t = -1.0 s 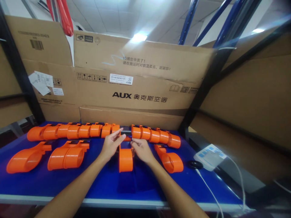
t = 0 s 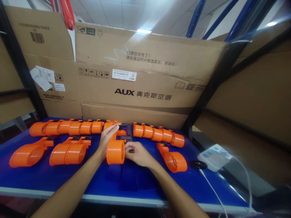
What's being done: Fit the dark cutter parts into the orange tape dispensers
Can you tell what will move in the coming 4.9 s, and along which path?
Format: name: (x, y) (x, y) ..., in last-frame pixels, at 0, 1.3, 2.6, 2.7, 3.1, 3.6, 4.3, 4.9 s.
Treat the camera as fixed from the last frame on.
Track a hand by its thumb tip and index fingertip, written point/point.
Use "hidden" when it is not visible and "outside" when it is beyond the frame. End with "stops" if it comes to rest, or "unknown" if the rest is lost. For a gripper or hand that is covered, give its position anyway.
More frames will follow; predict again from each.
orange tape dispenser: (115, 150) (116, 152) (119, 156) (122, 156) (129, 160) stops
dark plastic cutter part: (123, 127) (124, 129) (126, 131) (126, 131) (128, 134) (128, 136) stops
left hand: (118, 126)/(119, 125) (120, 128)/(121, 126) (123, 130)/(122, 127) (124, 131)/(122, 128) (131, 137)/(129, 133) stops
right hand: (122, 153)/(123, 152) (127, 165)/(122, 167) (130, 152)/(125, 154) (132, 144)/(128, 141) (133, 140)/(133, 132) (133, 141)/(131, 135) (134, 145)/(131, 132) (134, 145)/(130, 132)

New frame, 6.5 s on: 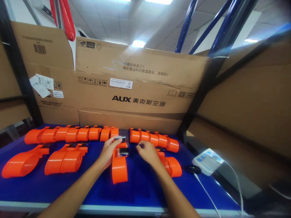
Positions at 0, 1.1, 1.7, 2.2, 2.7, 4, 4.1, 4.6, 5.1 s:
orange tape dispenser: (119, 166) (114, 165) (117, 167) (118, 170) (123, 170) (111, 156) (110, 154) (115, 155) (124, 149)
dark plastic cutter part: (141, 146) (132, 144) (128, 151) hidden hidden hidden hidden hidden hidden
thin metal blade: (120, 137) (120, 138) (122, 139) (125, 142) (127, 141) (123, 155) (123, 155) (125, 155) hidden
left hand: (122, 139)/(122, 137) (118, 136)/(120, 140) (121, 137)/(120, 140) (124, 140)/(123, 142) (129, 145)/(128, 142) unknown
right hand: (138, 145)/(138, 148) (134, 145)/(132, 142) (127, 154)/(126, 151) (129, 143)/(127, 143) (130, 143)/(130, 143) (128, 155)/(127, 155) (127, 156)/(126, 155) (128, 150)/(126, 142) (126, 160)/(126, 140)

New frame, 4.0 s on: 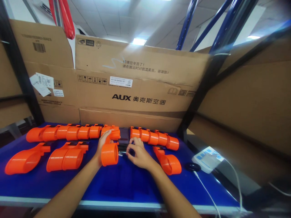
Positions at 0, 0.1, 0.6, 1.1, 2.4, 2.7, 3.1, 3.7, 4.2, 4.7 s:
orange tape dispenser: (111, 153) (110, 152) (115, 152) (124, 147) (89, 161) (102, 160) (102, 160) (102, 160) (99, 156) (79, 165)
orange tape dispenser: (74, 157) (74, 157) (74, 157) (74, 157) (74, 157) (74, 152) (97, 128) (132, 144) (138, 148) (133, 155)
dark plastic cutter part: (85, 143) (85, 143) (85, 143) (85, 143) (85, 143) (86, 139) (101, 117) (133, 133) (142, 130) (131, 133)
right hand: (128, 153)/(127, 153) (127, 154)/(127, 153) (128, 148)/(126, 140) (126, 157)/(126, 138) (138, 142)/(128, 143) (140, 142)/(129, 144) (133, 144)/(127, 146) (133, 137)/(132, 134) (140, 133)/(139, 130) (132, 137)/(131, 134)

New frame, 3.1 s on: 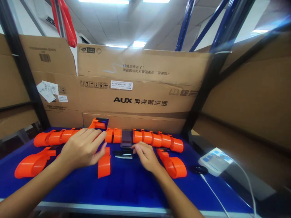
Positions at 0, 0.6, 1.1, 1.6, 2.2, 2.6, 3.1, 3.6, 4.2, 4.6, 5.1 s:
orange tape dispenser: (104, 165) (104, 165) (102, 159) (83, 169) stops
orange tape dispenser: (93, 134) (132, 147) (139, 151) (133, 158) (132, 157) (128, 160) (128, 162) (128, 161) (126, 160) (119, 151) (118, 151)
dark plastic cutter part: (102, 121) (134, 135) (144, 132) (133, 135) (132, 134) (130, 136) (129, 136) (129, 136) (128, 135) (123, 130) (122, 130)
left hand: (103, 144)/(106, 136) (142, 167)/(148, 153) (111, 160)/(112, 151) (95, 157)/(96, 153) (131, 137)/(131, 134) (128, 138)/(128, 136) (129, 139)/(127, 135) (129, 139)/(128, 135) (128, 137)/(127, 134) (119, 132)/(120, 134) (119, 130)/(119, 131)
right hand: (136, 146)/(130, 149) (135, 139)/(134, 136) (143, 135)/(142, 133) (134, 139)/(133, 136) (134, 142)/(132, 138) (132, 144)/(132, 146) (133, 145)/(133, 148) (133, 144)/(132, 149) (133, 144)/(132, 146) (127, 154)/(128, 151) (122, 164)/(121, 156)

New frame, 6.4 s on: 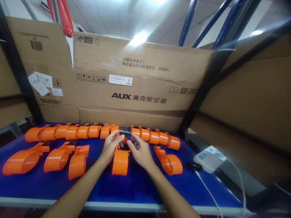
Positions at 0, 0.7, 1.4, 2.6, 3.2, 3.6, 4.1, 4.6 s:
orange tape dispenser: (120, 160) (126, 165) (126, 165) (126, 163) (126, 166) (125, 167) (119, 163) (120, 163)
dark plastic cutter part: (125, 133) (125, 138) (125, 137) (124, 136) (126, 139) (126, 140) (140, 138) (139, 144)
left hand: (124, 134)/(123, 132) (130, 140)/(129, 137) (129, 141)/(128, 136) (128, 138)/(127, 137) (127, 138)/(127, 139) (127, 138)/(127, 139) (122, 134)/(122, 136) (123, 134)/(123, 136)
right hand: (129, 141)/(130, 133) (131, 143)/(128, 135) (130, 143)/(127, 136) (133, 145)/(129, 134) (131, 145)/(129, 136) (131, 145)/(128, 138) (139, 138)/(138, 142) (138, 144)/(136, 145)

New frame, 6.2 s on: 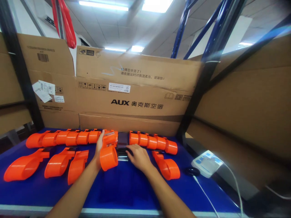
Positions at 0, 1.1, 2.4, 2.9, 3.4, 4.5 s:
orange tape dispenser: (109, 155) hidden (121, 164) (111, 158) (112, 156) (95, 165)
thin metal blade: (110, 134) hidden (127, 139) (134, 141) (124, 158) (120, 156)
right hand: (127, 151)/(126, 147) (129, 142)/(126, 140) (132, 140)/(132, 140) (136, 140)/(136, 142) (127, 158)/(126, 156) (132, 153)/(125, 146)

